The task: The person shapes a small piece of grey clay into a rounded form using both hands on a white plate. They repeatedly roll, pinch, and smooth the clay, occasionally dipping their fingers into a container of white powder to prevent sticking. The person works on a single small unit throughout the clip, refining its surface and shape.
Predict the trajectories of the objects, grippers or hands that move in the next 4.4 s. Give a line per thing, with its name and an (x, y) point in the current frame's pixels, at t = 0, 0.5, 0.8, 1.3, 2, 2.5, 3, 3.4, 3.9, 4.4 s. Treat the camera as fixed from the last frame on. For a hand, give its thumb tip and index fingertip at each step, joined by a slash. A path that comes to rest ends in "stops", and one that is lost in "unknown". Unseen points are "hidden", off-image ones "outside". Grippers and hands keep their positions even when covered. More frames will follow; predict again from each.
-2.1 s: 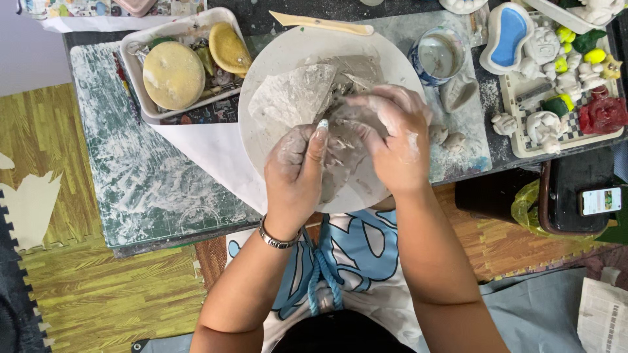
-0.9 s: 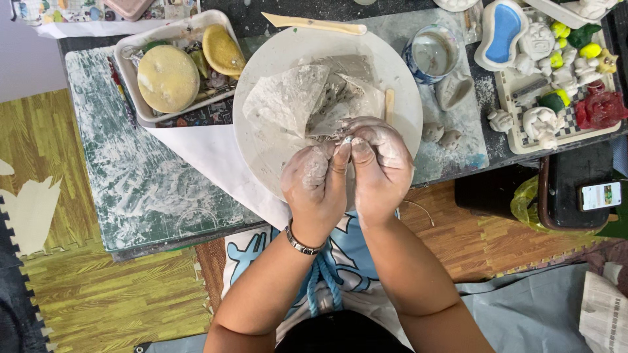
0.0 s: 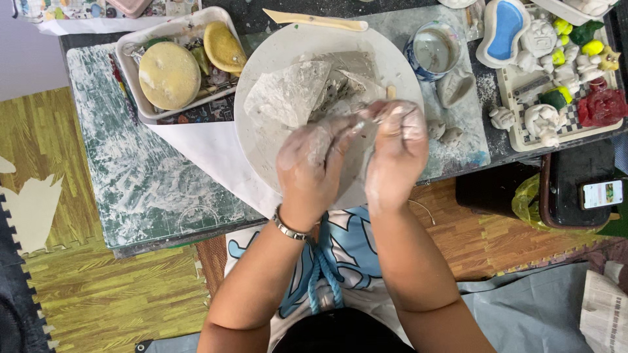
small piece of grey clay: (365, 117) (365, 139) (358, 147) (346, 157) (346, 158) (369, 144) (370, 139) stops
left hand: (348, 136)/(346, 120) (357, 146)/(358, 119) (345, 155)/(350, 134) (332, 160)/(332, 152) (346, 168)/(336, 158) (330, 126)/(337, 102) (329, 125)/(333, 113) (328, 125)/(329, 121) (328, 126)/(328, 125) (328, 128)/(337, 102)
right hand: (393, 110)/(380, 117) (374, 125)/(360, 120) (374, 142)/(350, 132) (362, 152)/(340, 144) (354, 157)/(349, 154) (407, 130)/(389, 137) (389, 134)/(386, 128) (383, 135)/(378, 127) (385, 134)/(378, 131) (380, 139)/(382, 132)

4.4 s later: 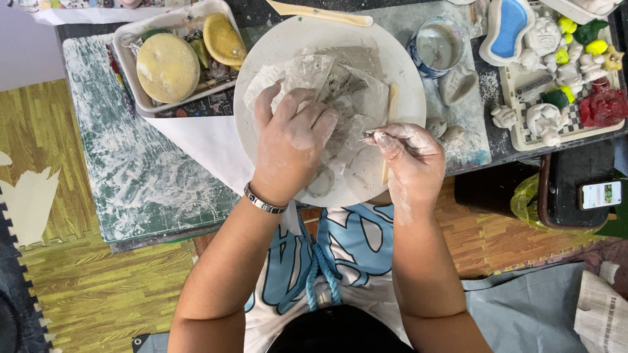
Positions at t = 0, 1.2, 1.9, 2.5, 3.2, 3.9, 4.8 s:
small piece of grey clay: (369, 137) (370, 135) (366, 134) (368, 146) (331, 204) (324, 196) (345, 178)
clear plastic bag of clay: (320, 95) (318, 96) (319, 98) (316, 109) stops
left hand: (329, 128)/(339, 103) (337, 130)/(357, 91) (325, 136)/(311, 81) (317, 146)/(304, 104) (271, 177)/(309, 137) (267, 188)/(303, 148) (285, 196)/(284, 184)
right hand: (383, 140)/(384, 132) (395, 133)/(389, 129) (383, 140)/(382, 130) (371, 157)/(375, 146) (335, 213)/(340, 199) (332, 208)/(335, 194) (353, 186)/(356, 175)

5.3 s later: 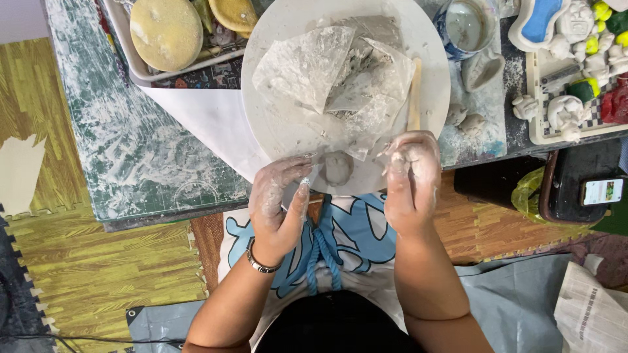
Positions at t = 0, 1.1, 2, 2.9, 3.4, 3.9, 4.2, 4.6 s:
small piece of grey clay: (389, 157) (368, 167) (375, 161) (362, 173) stops
left hand: (306, 185)/(303, 170) (323, 199)/(312, 174) (356, 208)/(340, 165) (354, 210)/(340, 169) (353, 209)/(339, 167) stops
right hand: (394, 158)/(393, 154) (367, 173)/(381, 166) (388, 166)/(391, 161) (367, 175)/(379, 161) (361, 175)/(367, 155) (371, 177)/(384, 151) (363, 195)/(393, 162) (361, 194)/(412, 163)

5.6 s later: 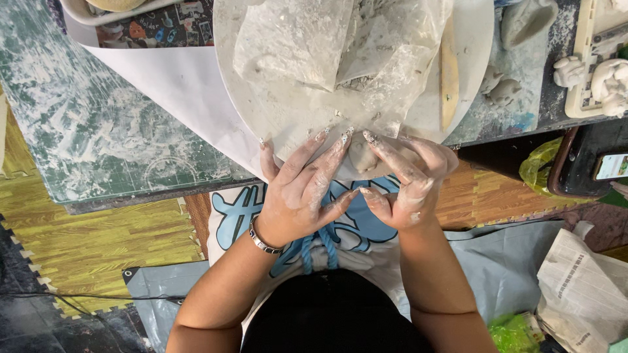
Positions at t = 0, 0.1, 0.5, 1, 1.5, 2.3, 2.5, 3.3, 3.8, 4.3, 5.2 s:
left hand: (354, 190)/(340, 143) (353, 189)/(340, 143) (354, 188)/(339, 144) (354, 189)/(339, 143) (355, 188)/(338, 142) (360, 195)/(334, 139) (358, 197)/(334, 140) (359, 194)/(329, 138) (357, 197)/(326, 140) (355, 196)/(318, 138) (356, 195)/(324, 135)
right hand: (360, 188)/(414, 158) (360, 191)/(407, 151) (363, 198)/(439, 172) (364, 199)/(449, 171) (360, 199)/(439, 175) (366, 191)/(447, 160) (361, 191)/(435, 167) (362, 201)/(434, 175) (356, 205)/(403, 161) (357, 199)/(411, 152) (361, 199)/(399, 147)

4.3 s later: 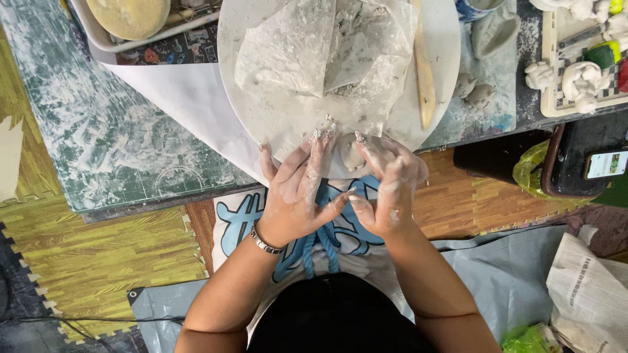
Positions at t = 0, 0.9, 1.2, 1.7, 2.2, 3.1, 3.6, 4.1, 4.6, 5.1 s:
small piece of grey clay: (352, 153) (360, 160) (360, 166) (358, 165) (352, 149) stops
left hand: (350, 193)/(312, 138) (350, 192)/(317, 135) (350, 188)/(318, 133) (348, 196)/(317, 140) (344, 184)/(303, 127) (345, 179)/(304, 126) (350, 183)/(317, 130) (342, 182)/(316, 127) stops
right hand: (351, 194)/(394, 146) (352, 191)/(383, 142) (344, 206)/(388, 182) (341, 203)/(361, 177) (396, 165)/(446, 127) (382, 174)/(422, 133) (375, 99)/(392, 81) (379, 109)/(395, 102) (385, 108)/(383, 100) (384, 113)/(394, 85)

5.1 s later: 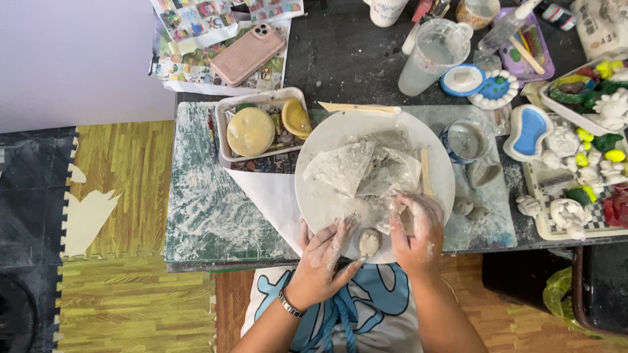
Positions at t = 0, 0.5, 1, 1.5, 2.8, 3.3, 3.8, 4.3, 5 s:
wooden modelling knife: (426, 176) (426, 176) (426, 176) (426, 176) (425, 200) (422, 202) (426, 202) (449, 148) (416, 144)
left hand: (359, 267)/(342, 222) (358, 263)/(341, 218) (359, 262)/(336, 212) (344, 245)/(335, 201) (368, 181)/(366, 139) (367, 179)/(365, 138) (363, 181)/(364, 137) (372, 181)/(366, 142) (372, 176)/(369, 140)
right hand: (393, 219)/(399, 200) (389, 220)/(395, 201) (427, 186)/(437, 176) (418, 184)/(451, 142) (415, 180)/(437, 135) (412, 181)/(434, 134) (414, 180)/(426, 144) (448, 140)/(453, 136) (419, 141)/(420, 140)

